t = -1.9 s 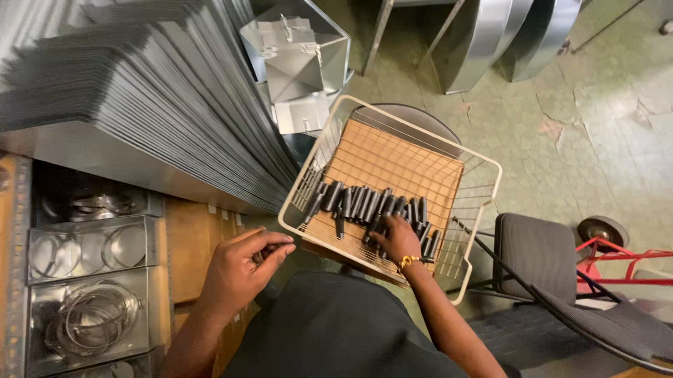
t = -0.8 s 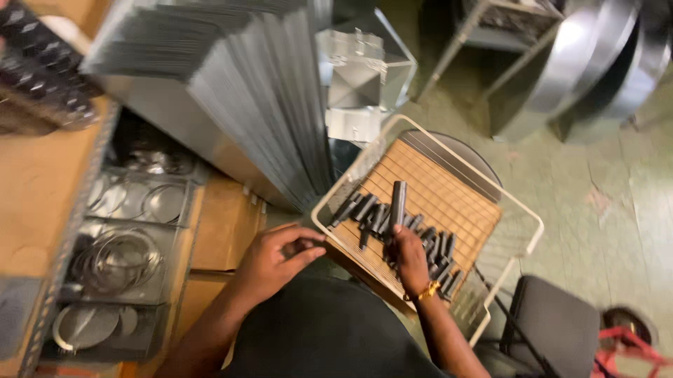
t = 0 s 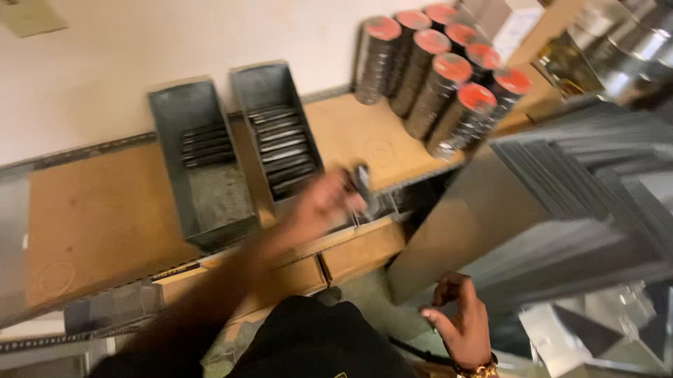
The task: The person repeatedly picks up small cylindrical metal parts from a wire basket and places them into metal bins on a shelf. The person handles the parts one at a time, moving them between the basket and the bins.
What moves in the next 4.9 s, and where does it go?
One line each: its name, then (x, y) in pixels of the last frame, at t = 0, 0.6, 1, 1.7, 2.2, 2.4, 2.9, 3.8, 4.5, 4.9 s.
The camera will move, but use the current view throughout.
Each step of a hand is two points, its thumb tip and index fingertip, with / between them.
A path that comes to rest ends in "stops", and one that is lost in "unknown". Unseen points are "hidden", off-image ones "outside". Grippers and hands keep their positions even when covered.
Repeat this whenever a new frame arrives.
thin dark threaded metal pipe: hidden hidden hidden hidden hidden hidden hidden outside (195, 159) hidden
left hand: (354, 202)/(365, 186) (270, 107)/(268, 114) (273, 107)/(269, 108) (450, 359)/(455, 357) outside outside outside outside (195, 172)/(195, 161) (208, 162)/(214, 161)
right hand: (422, 310)/(440, 283) (420, 281)/(433, 271) (435, 310)/(449, 305) outside outside outside outside outside (393, 346)/(390, 335) (380, 312)/(375, 305)

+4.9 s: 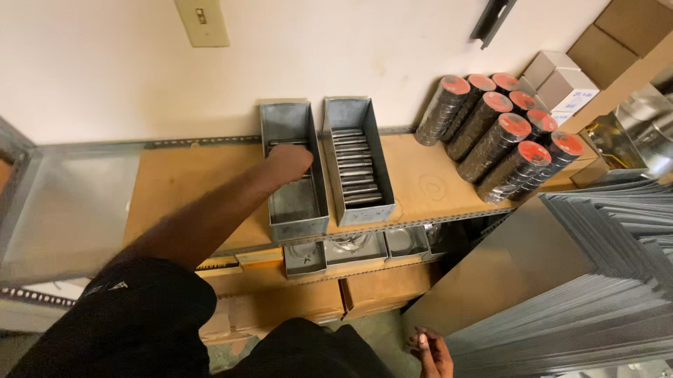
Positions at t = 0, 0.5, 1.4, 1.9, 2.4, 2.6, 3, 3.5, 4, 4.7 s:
left hand: (293, 169)/(297, 170) (315, 194)/(311, 172) outside outside outside outside outside outside outside outside
right hand: (423, 337)/(418, 330) (435, 366)/(429, 358) outside outside outside outside outside outside outside outside

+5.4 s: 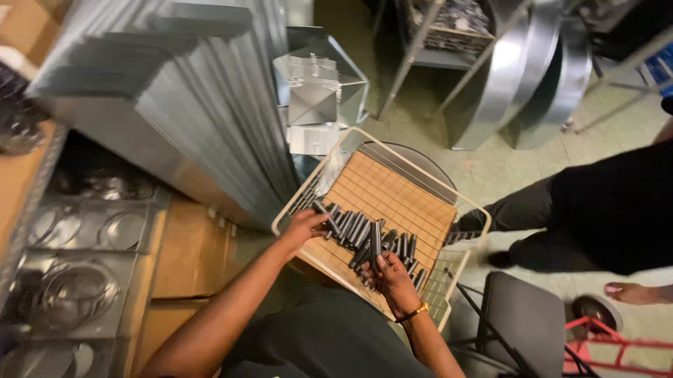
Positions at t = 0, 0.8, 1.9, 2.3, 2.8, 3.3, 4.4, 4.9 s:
dark threaded metal pipe: (375, 246) (293, 218) (232, 221) (184, 243) (6, 341) outside hidden hidden
thin dark threaded metal pipe: (327, 217) outside outside outside outside hidden hidden hidden
left hand: (329, 219)/(328, 220) outside outside outside outside outside outside (197, 289)/(193, 285)
right hand: (378, 258)/(380, 266) (300, 229)/(300, 231) (242, 229)/(243, 228) (197, 255)/(191, 250) (60, 342)/(62, 333) (73, 334)/(49, 316) (248, 242)/(253, 247) (341, 251)/(350, 252)

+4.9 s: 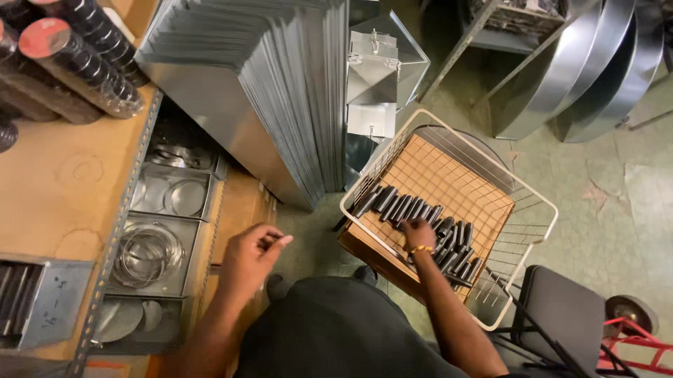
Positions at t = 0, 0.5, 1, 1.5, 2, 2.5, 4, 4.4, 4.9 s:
thin dark threaded metal pipe: hidden hidden hidden (383, 201) (256, 264) outside hidden hidden hidden
left hand: (287, 242)/(283, 238) (319, 249)/(316, 245) (333, 250)/(331, 245) (332, 243)/(327, 233) (258, 279)/(248, 264) outside (282, 271)/(270, 278) (313, 268)/(302, 274) (351, 247)/(344, 243)
right hand: (395, 223)/(402, 226) (403, 223)/(412, 234) (403, 221)/(415, 233) (389, 212)/(397, 228) (279, 286)/(298, 287) (234, 310)/(236, 307) (407, 225)/(414, 253) (411, 232)/(415, 249) (415, 221)/(412, 236)

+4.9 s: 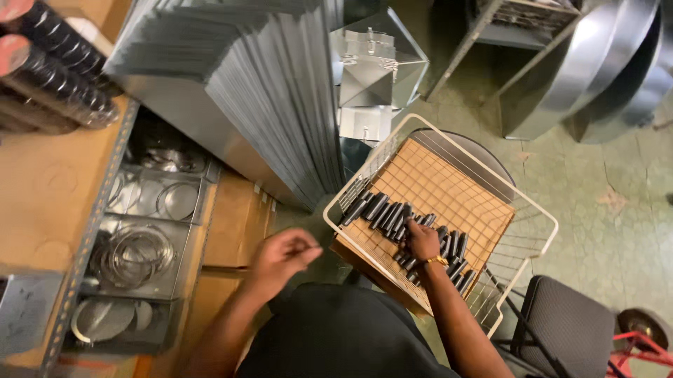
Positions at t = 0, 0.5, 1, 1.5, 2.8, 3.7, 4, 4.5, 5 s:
thin dark threaded metal pipe: (408, 222) (281, 239) outside outside hidden outside outside hidden hidden
dark threaded metal pipe: hidden hidden hidden hidden hidden (318, 246) (216, 306) outside outside
left hand: (320, 250)/(315, 246) (279, 240)/(275, 237) outside outside (313, 268)/(292, 271) (303, 280)/(295, 255) (223, 310)/(211, 292) outside outside
right hand: (403, 222)/(400, 237) (305, 261)/(330, 276) (207, 272)/(228, 282) (186, 249)/(212, 260) (363, 229)/(387, 206) (323, 275)/(323, 214) (250, 325)/(219, 284) (186, 300)/(150, 262) (171, 280)/(154, 251)

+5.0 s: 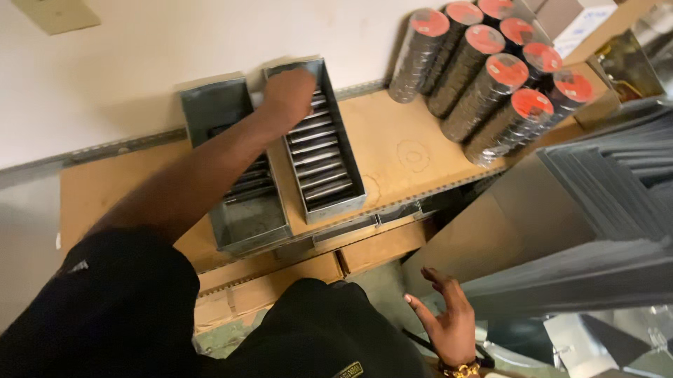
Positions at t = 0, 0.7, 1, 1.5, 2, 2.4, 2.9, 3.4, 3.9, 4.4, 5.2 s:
thin dark threaded metal pipe: hidden hidden hidden hidden outside outside (401, 355) (250, 194) (252, 198) hidden hidden
left hand: (302, 101)/(302, 100) (494, 350)/(482, 339) outside outside outside outside (395, 369)/(397, 345) (239, 200)/(237, 197) (235, 199)/(239, 201) (411, 308)/(384, 297) outside
right hand: (408, 297)/(424, 271) outside outside outside outside outside (425, 369)/(456, 339) (347, 291)/(361, 243) (371, 274)/(379, 255) (446, 344)/(448, 340) outside

